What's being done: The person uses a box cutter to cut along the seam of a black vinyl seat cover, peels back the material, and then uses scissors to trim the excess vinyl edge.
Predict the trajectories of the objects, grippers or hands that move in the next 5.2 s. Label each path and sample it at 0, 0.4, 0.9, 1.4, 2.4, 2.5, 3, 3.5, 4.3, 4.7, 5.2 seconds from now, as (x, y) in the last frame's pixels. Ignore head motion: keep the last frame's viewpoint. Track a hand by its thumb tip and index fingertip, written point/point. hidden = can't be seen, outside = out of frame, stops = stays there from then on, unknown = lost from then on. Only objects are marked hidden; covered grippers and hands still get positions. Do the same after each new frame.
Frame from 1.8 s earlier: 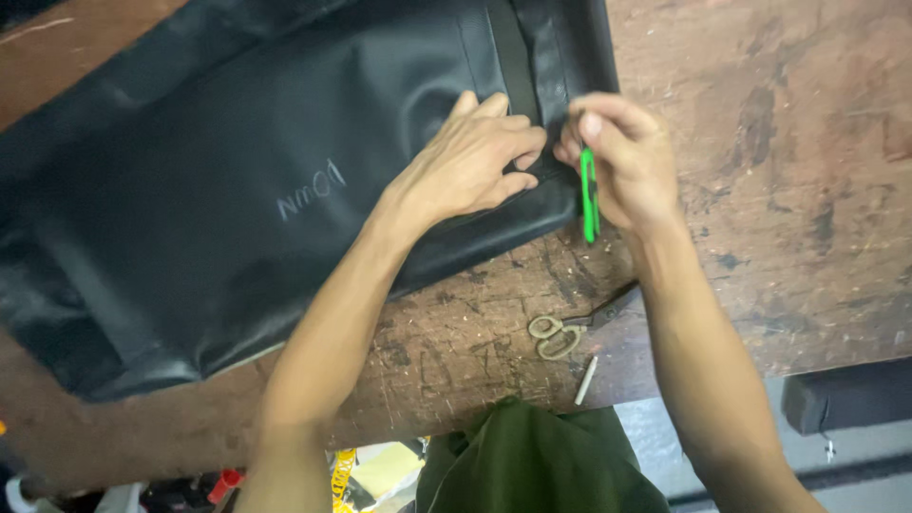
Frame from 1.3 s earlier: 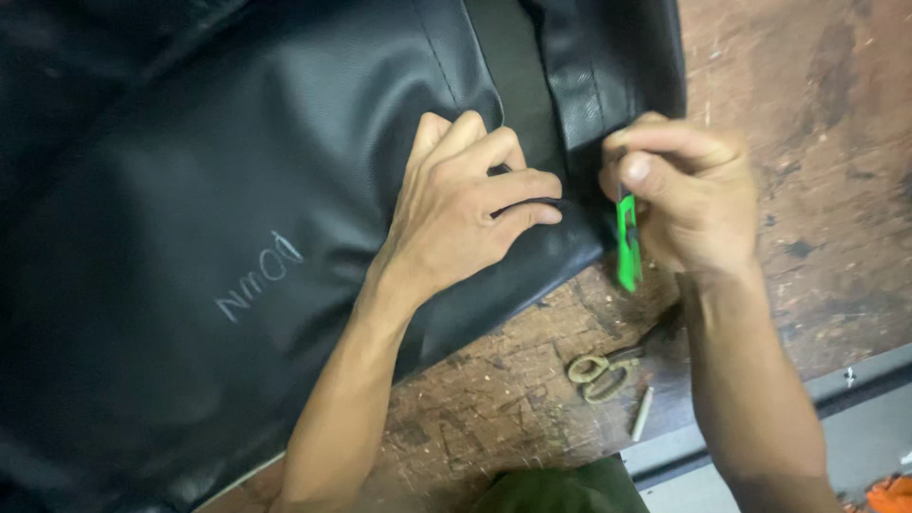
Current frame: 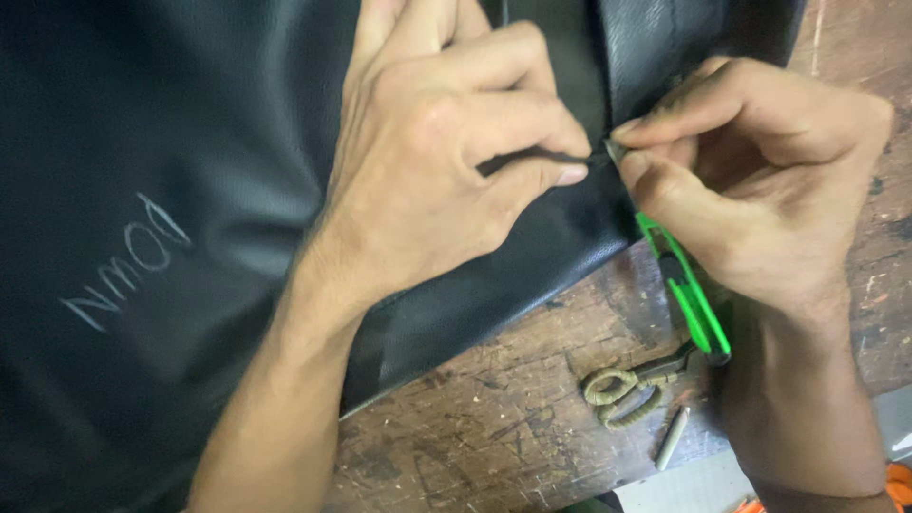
green box cutter: (674, 268) (678, 254) (705, 260) (728, 243) (820, 226) (821, 222) (809, 231) (909, 182) outside outside outside
black vinyl seat cover: (214, 200) (205, 191) (186, 119) (162, 64) outside (141, 16) (108, 169) (121, 202) (237, 177) (206, 205) (206, 200)
left hand: (567, 175)/(563, 159) (560, 162)/(555, 138) (582, 167)/(582, 145) (625, 159)/(631, 120) (604, 201)/(666, 157) (612, 230)/(677, 158) (603, 229)/(661, 171) (606, 247)/(647, 185) (652, 217)/(668, 171) (645, 210)/(657, 188) (666, 206)/(640, 188)
right hand: (646, 157)/(642, 136) (639, 140)/(647, 123) (707, 123)/(714, 108) (768, 108)/(782, 64) (862, 60)/(898, 2) (864, 58)/outside (738, 117)/(738, 63) (820, 123)/(734, 106) (764, 81)/(731, 89) (734, 119)/(692, 117) (696, 98)/(685, 101)

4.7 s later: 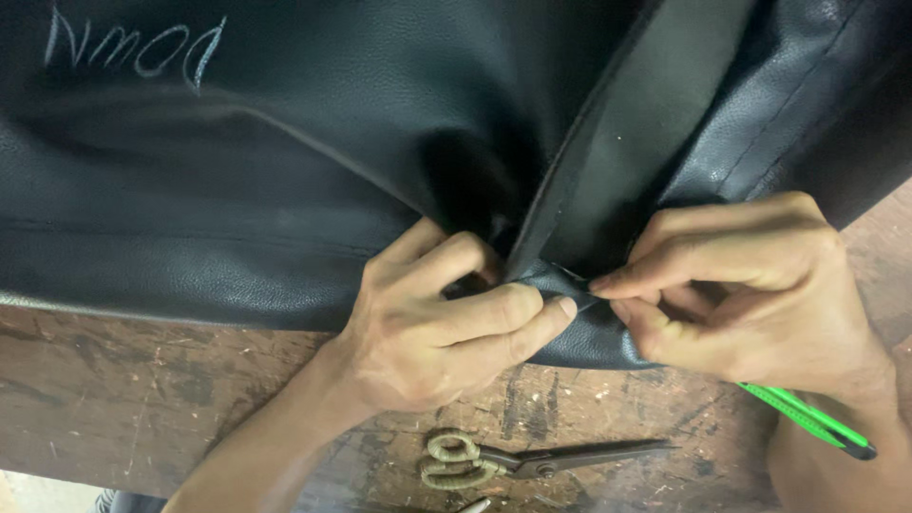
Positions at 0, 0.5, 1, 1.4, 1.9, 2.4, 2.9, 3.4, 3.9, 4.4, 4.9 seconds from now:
green box cutter: (781, 399) (763, 403) (789, 377) (789, 384) (779, 391) (778, 394) (778, 380) (771, 401) (761, 407) (754, 416) (776, 358)
black vinyl seat cover: (285, 107) (288, 104) (287, 105) (304, 115) (326, 138) (336, 141) stops
left hand: (554, 327)/(571, 315) (569, 330)/(562, 309) (552, 332)/(565, 310) (576, 342)/(578, 313) (570, 334)/(565, 318) (567, 365)/(561, 338) (566, 374)/(559, 342) (561, 366)/(548, 355) (555, 367)/(526, 366) (556, 367)/(514, 372) (573, 336)/(573, 316)
right hand: (627, 310)/(609, 291) (616, 284)/(611, 279) (630, 296)/(615, 278) (635, 296)/(626, 285) (638, 301)/(628, 286) (636, 304)/(621, 301) (630, 308)/(619, 299) (623, 309)/(606, 299) (619, 317)/(596, 302) (624, 326)/(594, 307) (652, 301)/(635, 274)

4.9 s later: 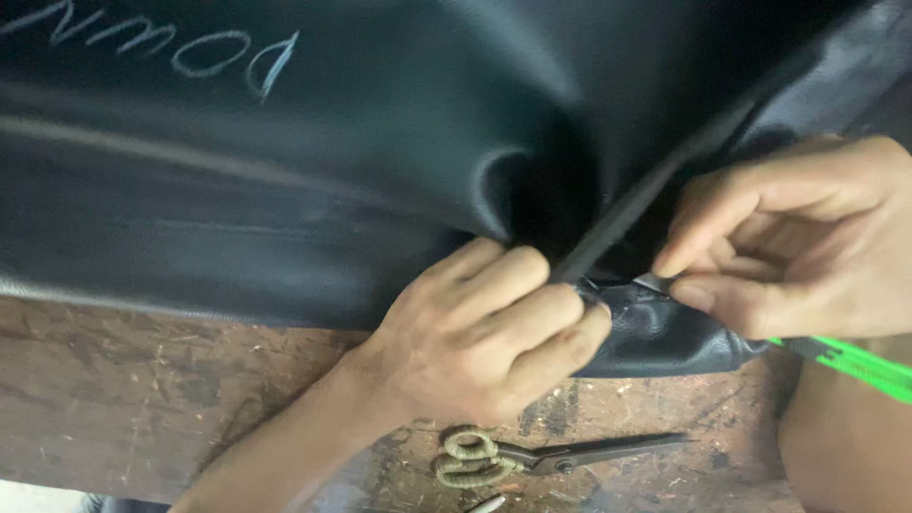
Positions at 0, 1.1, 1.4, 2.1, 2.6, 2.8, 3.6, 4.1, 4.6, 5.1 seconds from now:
green box cutter: (826, 353) outside outside outside (723, 455) outside (597, 453) (568, 338) (591, 271) (628, 227)
black vinyl seat cover: (314, 107) hidden hidden hidden outside outside outside outside outside outside
left hand: (602, 332)/(602, 311) (766, 358)/(817, 327) (685, 317)/(699, 301) (634, 327)/(685, 296) (475, 402)/(540, 314) (477, 383)/(544, 308) (773, 257)/(814, 260) (774, 251)/(820, 266) (777, 231)/(817, 242) (761, 208)/(801, 208)
right hand: (680, 288)/(666, 261) (882, 184)/(858, 144) outside outside (798, 364)/(818, 327) (790, 427)/(795, 403) (640, 321)/(664, 316) (637, 293)/(676, 288) (655, 274)/(677, 281) (653, 243)/(672, 254)

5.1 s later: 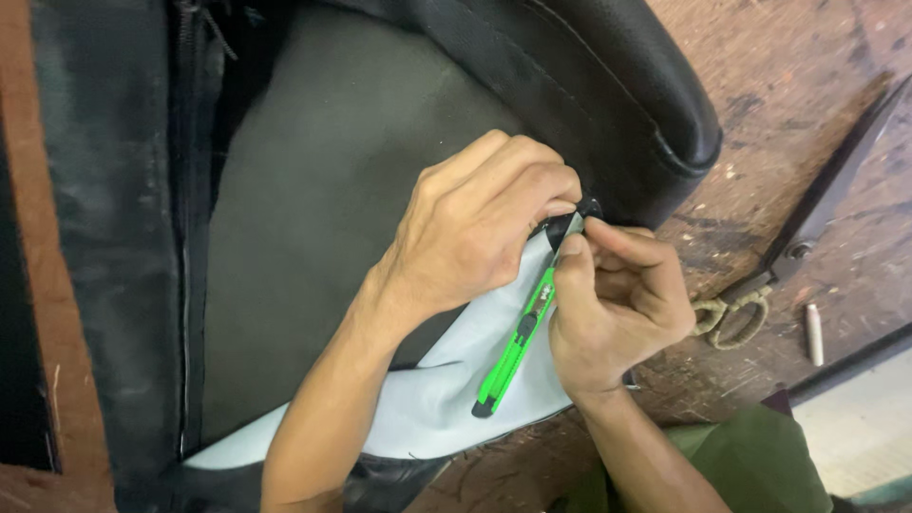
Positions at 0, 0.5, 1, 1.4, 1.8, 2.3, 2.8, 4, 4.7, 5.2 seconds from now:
green box cutter: (529, 319) (531, 313) (529, 304) (523, 308) (544, 308) (545, 294) (529, 295) (530, 286) (562, 303) (682, 317)
black vinyl seat cover: (335, 249) (341, 259) (344, 272) (343, 273) (348, 261) (343, 255) (337, 266) (343, 255) (340, 251) (305, 285)
left hand: (559, 200)/(564, 190) (541, 185)/(551, 166) (538, 175)/(550, 167) (540, 179)/(546, 171) (530, 191)/(545, 164) (539, 184)/(558, 154) (535, 180)/(561, 155) (534, 167)/(554, 142) (548, 166)/(552, 146) (565, 224)/(540, 219)
right hand: (575, 240)/(593, 229) (577, 222)/(594, 220) (581, 218)/(598, 215) (575, 217)/(590, 218) (610, 227)/(638, 210) (607, 219)/(622, 212) (586, 220)/(645, 216) (577, 224)/(652, 211) (632, 239)/(661, 211) (712, 219)/(702, 201)

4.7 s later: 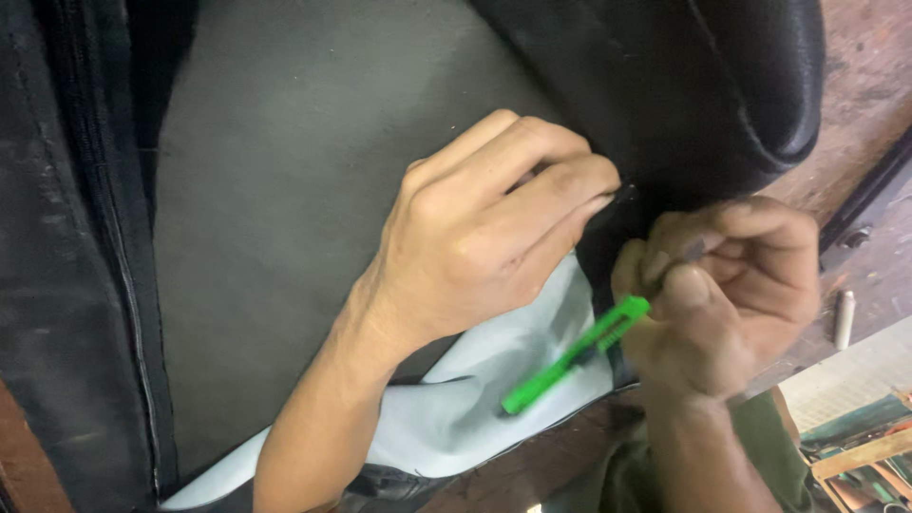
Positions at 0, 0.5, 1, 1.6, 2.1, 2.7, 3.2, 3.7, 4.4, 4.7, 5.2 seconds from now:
green box cutter: (598, 338) (749, 372) (732, 358) hidden hidden outside (589, 442) (597, 428) (614, 437) (622, 441) (635, 447)
black vinyl seat cover: (328, 256) (292, 304) stops
left hand: (596, 191)/(607, 176) (627, 292)/(600, 301) (563, 339)/(558, 340) (526, 288)/(523, 301) (493, 295)/(489, 308) (584, 366)/(576, 374) (637, 392)/(675, 404) (668, 355)/(677, 355) (659, 442)/(660, 442) (668, 430)/(671, 421) (689, 423)/(717, 425)
right hand: (691, 269)/(728, 229) (809, 265)/(800, 243) (799, 250)/(807, 239) outside outside (700, 504)/(646, 474) (635, 390)/(627, 387) (632, 372)/(646, 353) outside/(695, 497) (642, 478)/(664, 467) (744, 423)/(773, 408)

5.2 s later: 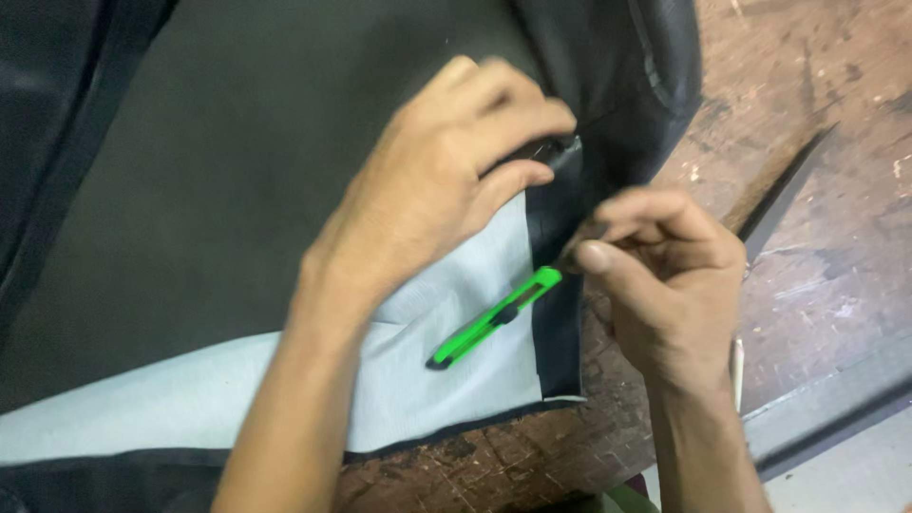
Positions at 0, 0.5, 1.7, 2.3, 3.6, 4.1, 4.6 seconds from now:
green box cutter: (514, 304) (569, 317) (567, 315) (577, 312) (612, 339) (602, 314) (633, 329)
black vinyl seat cover: (264, 235) (271, 229) (258, 226) (253, 215) (276, 175) (278, 217) (289, 222)
left hand: (546, 182)/(556, 130) (564, 146)/(561, 132) (557, 150)/(567, 134) (548, 145)/(552, 127) (573, 191)/(564, 151) (570, 117)/(588, 92) (402, 129)/(455, 129)
right hand: (590, 249)/(604, 222) (604, 238)/(592, 225) (601, 227)/(611, 203) (610, 229)/(610, 205) (681, 232)/(651, 205) (730, 222)/(718, 191) (700, 236)/(680, 200)

